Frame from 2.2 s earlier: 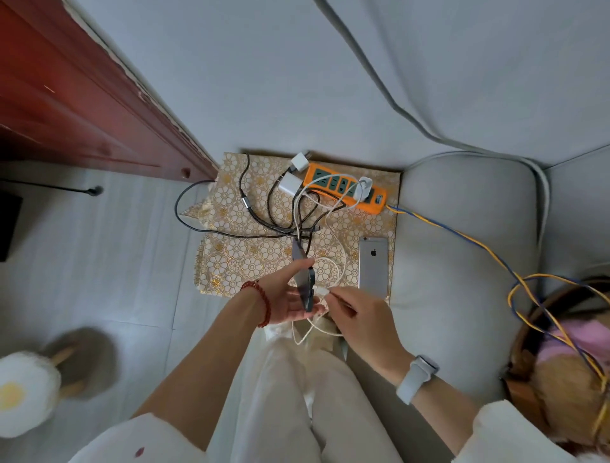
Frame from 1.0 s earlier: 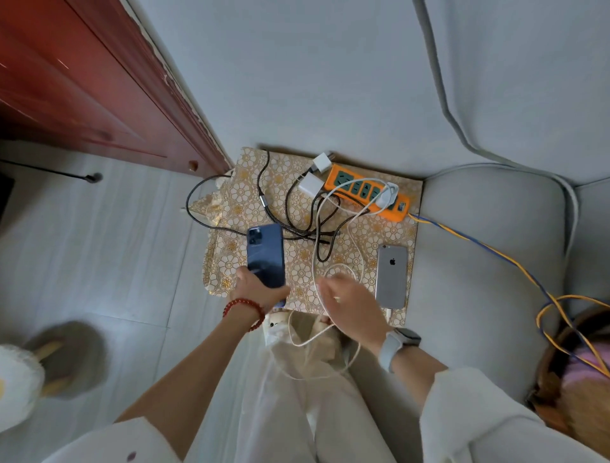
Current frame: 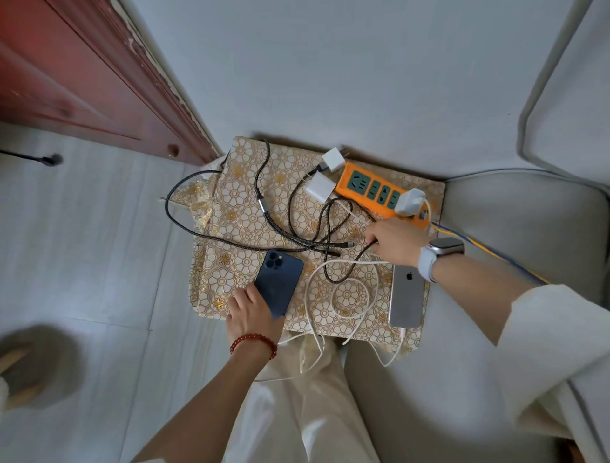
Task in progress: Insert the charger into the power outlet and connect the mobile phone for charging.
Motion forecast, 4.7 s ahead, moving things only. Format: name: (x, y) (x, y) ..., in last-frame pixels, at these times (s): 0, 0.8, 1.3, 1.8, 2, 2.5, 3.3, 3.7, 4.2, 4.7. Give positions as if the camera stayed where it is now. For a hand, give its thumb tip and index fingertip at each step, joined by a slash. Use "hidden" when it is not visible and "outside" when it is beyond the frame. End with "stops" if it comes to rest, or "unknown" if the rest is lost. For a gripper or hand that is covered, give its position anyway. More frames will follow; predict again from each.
blue smartphone: (276, 284) (290, 266) stops
white charger for white cable: (320, 187) (320, 187) (320, 187) (339, 193) (375, 223) (381, 202) (393, 190) (401, 187) (391, 194) (389, 196)
white charging cable: (329, 263) (375, 291) (366, 288) (414, 275) (402, 274) (375, 288) (358, 275) (357, 282) (355, 282) (353, 286)
black multi-head charging cable: (310, 243) (321, 242) (320, 244) (318, 245) (295, 239) stops
left hand: (280, 312)/(250, 290) (371, 269)/(373, 251) (328, 278)/(328, 280) (327, 272)/(337, 267) (344, 210)/(354, 224) (363, 220)/(370, 210) (351, 224)/(355, 223) (358, 218)/(360, 213) (344, 227)/(346, 224) (348, 228)/(350, 227)
right hand: (379, 240)/(371, 244) (403, 243)/(397, 251) (405, 234)/(418, 249) (421, 201)/(407, 194) (414, 220)/(401, 219) (407, 214)/(399, 182) (396, 202)/(384, 180) (406, 196)/(393, 176) (393, 203)/(381, 181) (388, 197)/(377, 178)

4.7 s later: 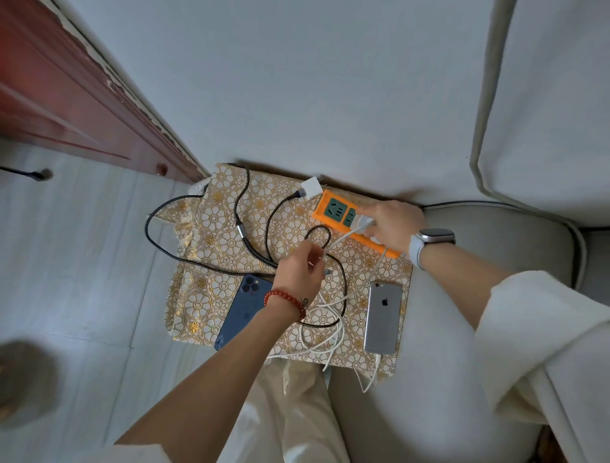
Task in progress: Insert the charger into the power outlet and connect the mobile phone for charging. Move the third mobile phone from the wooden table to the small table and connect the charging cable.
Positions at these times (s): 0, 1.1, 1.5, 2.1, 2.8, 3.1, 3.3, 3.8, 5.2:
blue smartphone: (243, 310) (278, 311) stops
white charging cable: (326, 313) (340, 341) stops
left hand: (320, 257)/(322, 255) (289, 337)/(253, 307) (228, 355)/(203, 323) unknown
right hand: (362, 226)/(353, 207) (385, 332)/(369, 297) (360, 349)/(350, 312) unknown

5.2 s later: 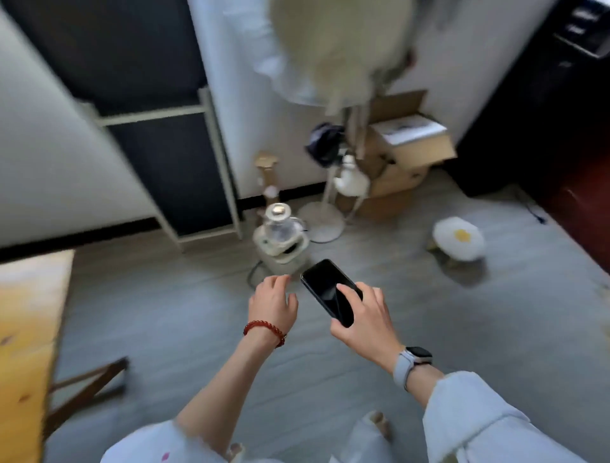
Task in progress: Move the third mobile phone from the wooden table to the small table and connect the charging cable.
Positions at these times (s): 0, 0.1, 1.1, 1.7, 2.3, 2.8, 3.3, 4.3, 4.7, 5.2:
black smartphone with spider case: (334, 290) (410, 289) outside outside outside outside stops
left hand: (291, 291)/(287, 275) (368, 284)/(363, 269) outside outside outside outside outside outside outside outside
right hand: (334, 320)/(340, 285) (411, 315)/(417, 285) outside outside outside outside outside outside outside outside

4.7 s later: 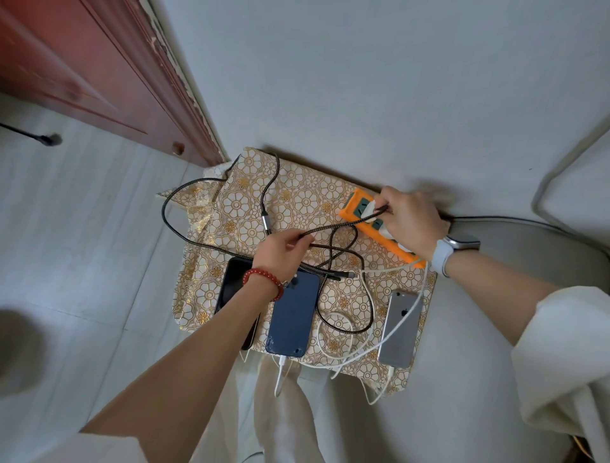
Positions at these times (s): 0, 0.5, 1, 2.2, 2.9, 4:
black multi-head charging cable: (315, 234) (322, 256) (302, 259) (265, 261) (252, 262) (237, 257)
left hand: (310, 233)/(312, 237) (304, 257)/(304, 236) (272, 250)/(280, 234) (172, 311)/(177, 312) (191, 334)/(193, 345) (151, 313)/(161, 324)
right hand: (380, 209)/(379, 205) (393, 209)/(382, 206) (413, 240)/(404, 220) (195, 266)/(190, 271) (240, 304)/(259, 280) (224, 303)/(267, 298)

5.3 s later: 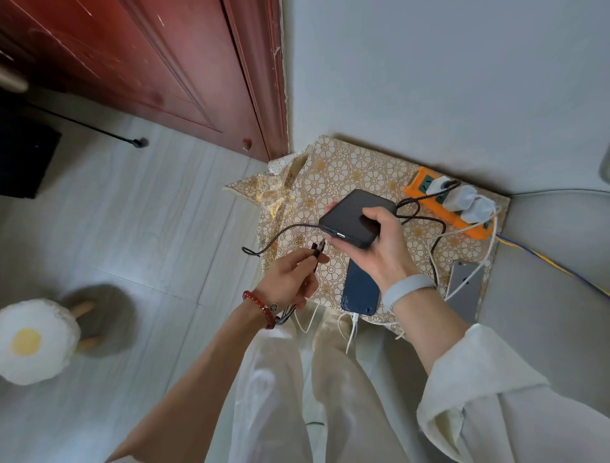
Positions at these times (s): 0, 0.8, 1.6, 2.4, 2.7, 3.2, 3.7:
black smartphone with spider case: (356, 218) (354, 206) (348, 197) (323, 267) (320, 263) (315, 254) (313, 256)
black multi-head charging cable: (295, 226) (299, 224) (291, 223) (344, 231) (340, 219) (336, 216) (345, 219)
left hand: (314, 258)/(328, 260) (315, 237)/(333, 235) (311, 239)/(325, 254) (294, 234)/(294, 205) (289, 214)/(281, 218) (279, 219)/(278, 206) (296, 278)/(292, 241)
right hand: (355, 208)/(343, 202) (359, 194)/(350, 199) (349, 193)/(346, 190) (328, 268)/(329, 270) (325, 261)/(337, 261) (324, 253)/(337, 254) (320, 271)/(331, 252)

